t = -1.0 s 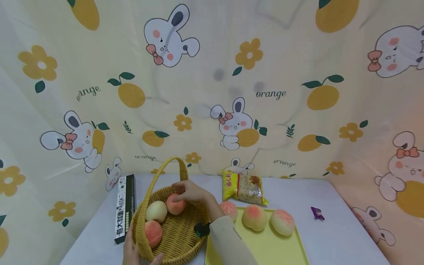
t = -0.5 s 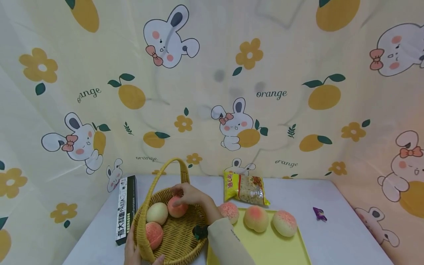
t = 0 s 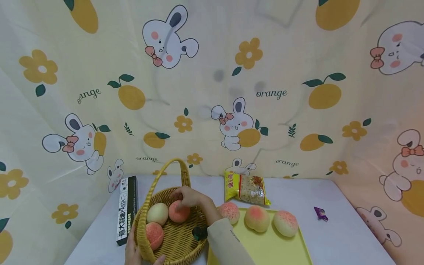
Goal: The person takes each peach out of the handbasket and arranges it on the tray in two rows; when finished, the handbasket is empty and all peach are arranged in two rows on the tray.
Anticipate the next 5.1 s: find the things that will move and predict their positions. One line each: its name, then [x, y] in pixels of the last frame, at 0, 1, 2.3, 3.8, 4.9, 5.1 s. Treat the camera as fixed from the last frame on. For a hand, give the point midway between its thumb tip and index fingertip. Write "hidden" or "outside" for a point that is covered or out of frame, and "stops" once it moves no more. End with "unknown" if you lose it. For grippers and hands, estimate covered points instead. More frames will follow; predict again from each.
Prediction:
pink peach: [179, 211] [182, 216] [179, 205] [204, 209] [221, 223] [222, 226]
right hand: [177, 204] [182, 214] [180, 203] [205, 206] [222, 219] [223, 222]

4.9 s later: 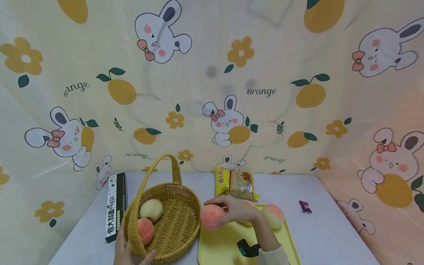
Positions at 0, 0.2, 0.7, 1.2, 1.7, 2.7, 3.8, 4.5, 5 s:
pink peach: [213, 217] [214, 221] [215, 235] [216, 241] [217, 246] [217, 245] [214, 241] stops
right hand: [213, 214] [214, 216] [215, 228] [216, 237] [218, 242] [218, 239] [208, 218] [178, 214] [162, 217]

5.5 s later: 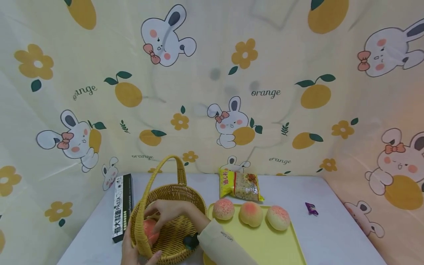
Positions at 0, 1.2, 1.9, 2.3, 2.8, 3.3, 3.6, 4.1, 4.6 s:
pink peach: [150, 231] [152, 234] [158, 236] [159, 235] [159, 233] [165, 216] [180, 204] [201, 198] [223, 202]
right hand: [149, 226] [149, 234] [154, 236] [158, 231] [159, 229] [168, 210] [182, 199] [204, 194] [226, 197]

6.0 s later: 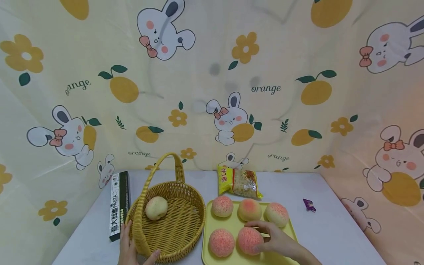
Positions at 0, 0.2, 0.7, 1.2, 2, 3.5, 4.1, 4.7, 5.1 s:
right hand: [253, 235] [253, 235] [255, 235] [255, 236] [249, 218] [197, 189] [178, 187] [164, 191] [163, 194]

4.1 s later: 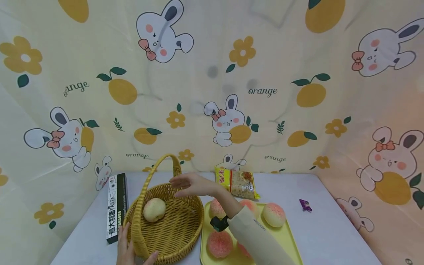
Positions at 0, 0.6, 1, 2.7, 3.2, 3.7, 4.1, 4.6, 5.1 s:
cream and pink peach: [154, 210] [154, 210] [154, 210] [155, 213] [157, 217] [158, 218] [159, 209] [188, 191] [228, 189]
right hand: [176, 187] [162, 192] [161, 195] [155, 209] [156, 213] [157, 216] [158, 205] [186, 187] [227, 186]

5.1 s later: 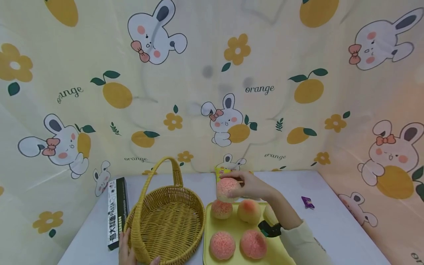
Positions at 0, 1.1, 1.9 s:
cream and pink peach: [228, 190] [281, 243] [280, 244]
right hand: [227, 187] [279, 240] [278, 236]

